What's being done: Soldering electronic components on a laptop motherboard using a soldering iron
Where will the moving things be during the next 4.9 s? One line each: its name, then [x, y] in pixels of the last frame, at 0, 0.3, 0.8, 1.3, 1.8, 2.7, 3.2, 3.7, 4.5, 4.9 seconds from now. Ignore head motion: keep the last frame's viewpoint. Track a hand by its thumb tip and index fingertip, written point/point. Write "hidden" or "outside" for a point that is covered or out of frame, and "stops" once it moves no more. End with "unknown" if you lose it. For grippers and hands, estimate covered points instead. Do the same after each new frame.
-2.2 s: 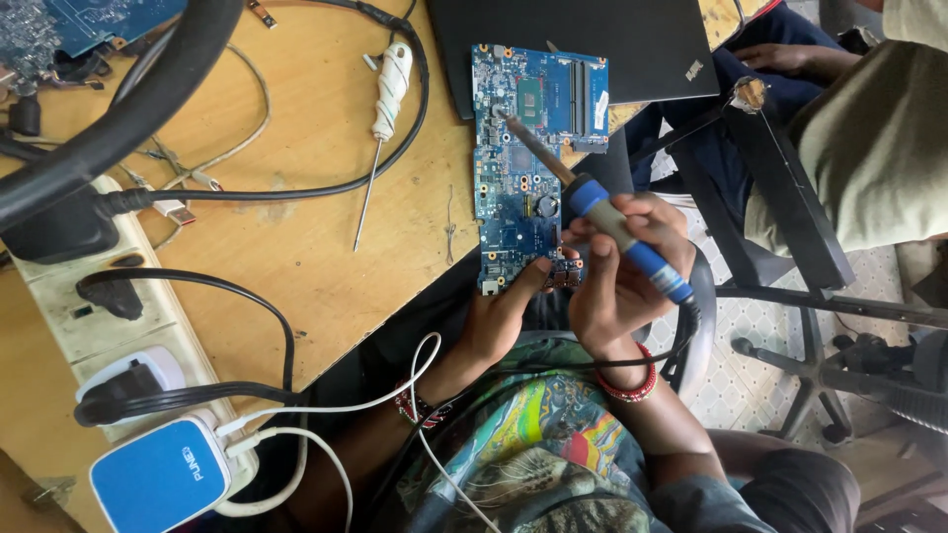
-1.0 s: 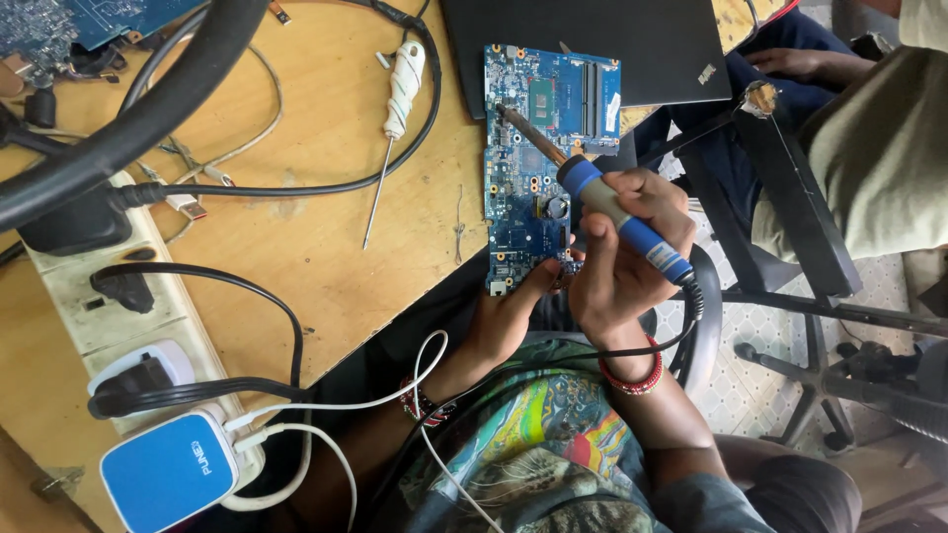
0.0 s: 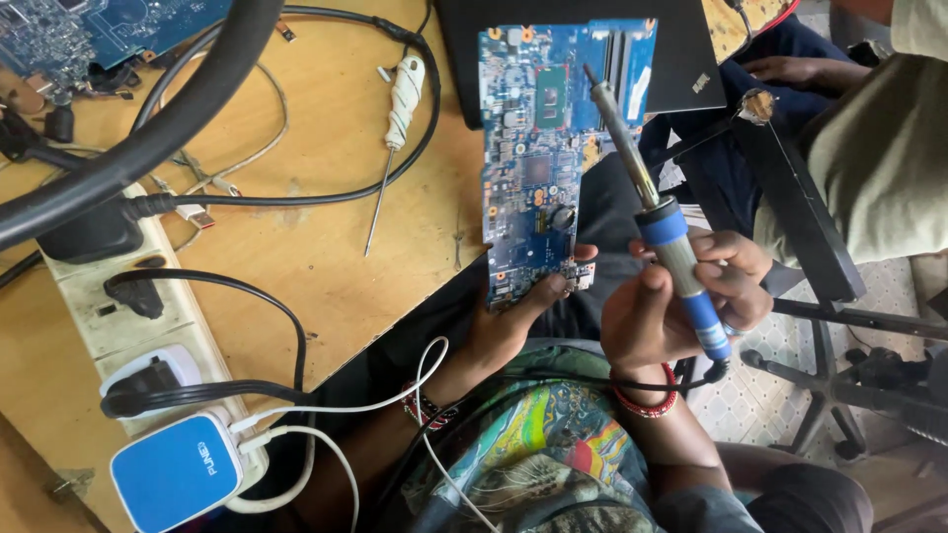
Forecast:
blue laptop motherboard: [542, 160] [567, 172] [545, 157] [564, 168] [569, 173] [574, 171] [584, 170] [587, 164] [582, 162] [589, 169]
blue and grey soldering iron: [662, 228] [705, 268] [698, 276] [669, 271] [656, 272] [653, 260] [665, 261] [669, 259] [665, 251] [685, 255]
left hand: [571, 274]/[583, 257] [564, 288]/[578, 247] [556, 284]/[567, 248] [563, 290]/[577, 249] [567, 293]/[583, 255] [569, 290]/[587, 273] [566, 282]/[582, 267] [560, 272]/[576, 275] stops
right hand: [660, 274]/[712, 277] [706, 331]/[761, 327] [705, 345]/[759, 340] [684, 338]/[730, 337] [675, 333]/[718, 337] [663, 323]/[706, 321] [678, 329]/[720, 323] [677, 324]/[718, 318] [665, 310]/[709, 305] [689, 326]/[733, 324]

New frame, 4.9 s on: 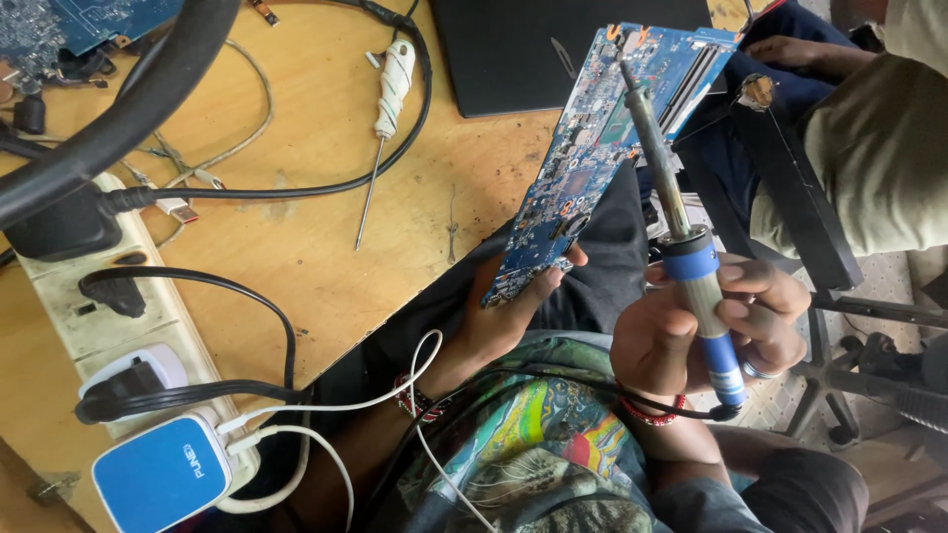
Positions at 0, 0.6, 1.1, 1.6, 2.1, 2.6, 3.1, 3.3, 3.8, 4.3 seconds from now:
blue laptop motherboard: [587, 160] [563, 146] [566, 147] [560, 145] [545, 146] [548, 148] [560, 151] [564, 151] [572, 153] [587, 159]
blue and grey soldering iron: [686, 249] [677, 241] [671, 237] [667, 232] [660, 230] [657, 228] [658, 228] [657, 228] [656, 233] [662, 227]
right hand: [690, 323]/[735, 320] [678, 310]/[723, 304] [677, 303]/[716, 292] [675, 295]/[711, 286] [666, 292]/[705, 281] [664, 288]/[702, 278] [664, 289]/[702, 276] [665, 287]/[701, 276] [667, 297]/[703, 283] [667, 296]/[680, 273]

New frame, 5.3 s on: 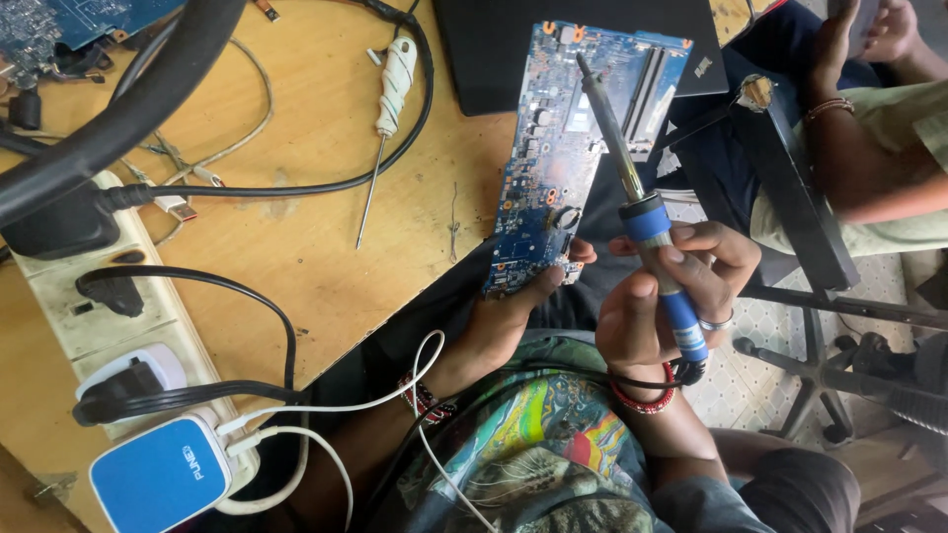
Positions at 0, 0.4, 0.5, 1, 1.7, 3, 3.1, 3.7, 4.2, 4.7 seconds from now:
blue laptop motherboard: [566, 155] [530, 149] [531, 148] [524, 147] [529, 148] [543, 153] stops
blue and grey soldering iron: [644, 219] [637, 223] [635, 222] [624, 219] [613, 211] [609, 209] [610, 209] [609, 209] [606, 209] [607, 227]
left hand: [559, 269]/[580, 250] [545, 254]/[558, 230] [544, 253]/[556, 229] [544, 254]/[555, 229] [518, 240]/[559, 230] [518, 242]/[563, 238] stops
right hand: [651, 286]/[665, 256] [635, 284]/[659, 255] [635, 283]/[658, 255] [624, 278]/[648, 250] [613, 263]/[634, 233] [611, 258]/[631, 229] [611, 258]/[632, 229] [609, 258]/[629, 229] [606, 259]/[627, 232] [592, 255]/[634, 259]

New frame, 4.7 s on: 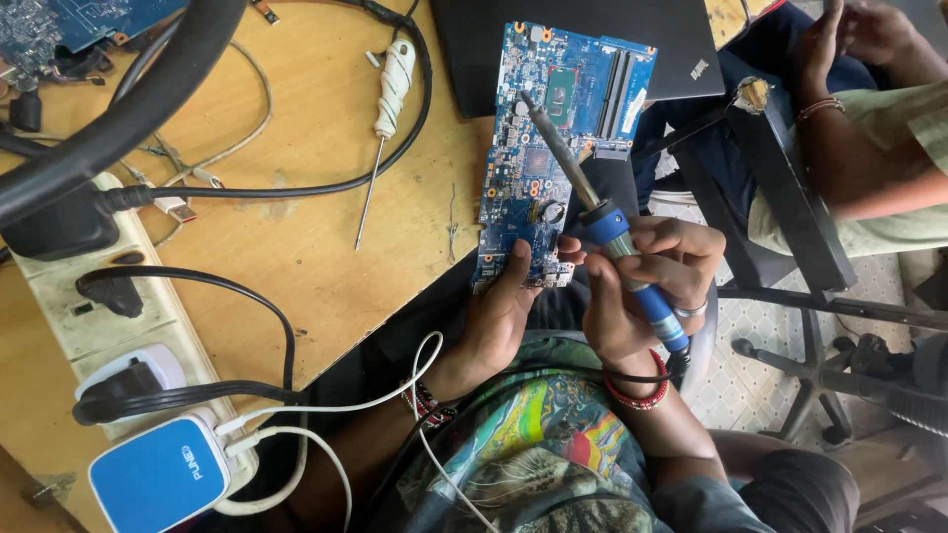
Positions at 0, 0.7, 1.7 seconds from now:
left hand: [523, 244]/[561, 239] [534, 248]/[569, 239] [563, 277]/[577, 257]
right hand: [591, 255]/[633, 259] [606, 261]/[640, 247] [622, 274]/[654, 261]

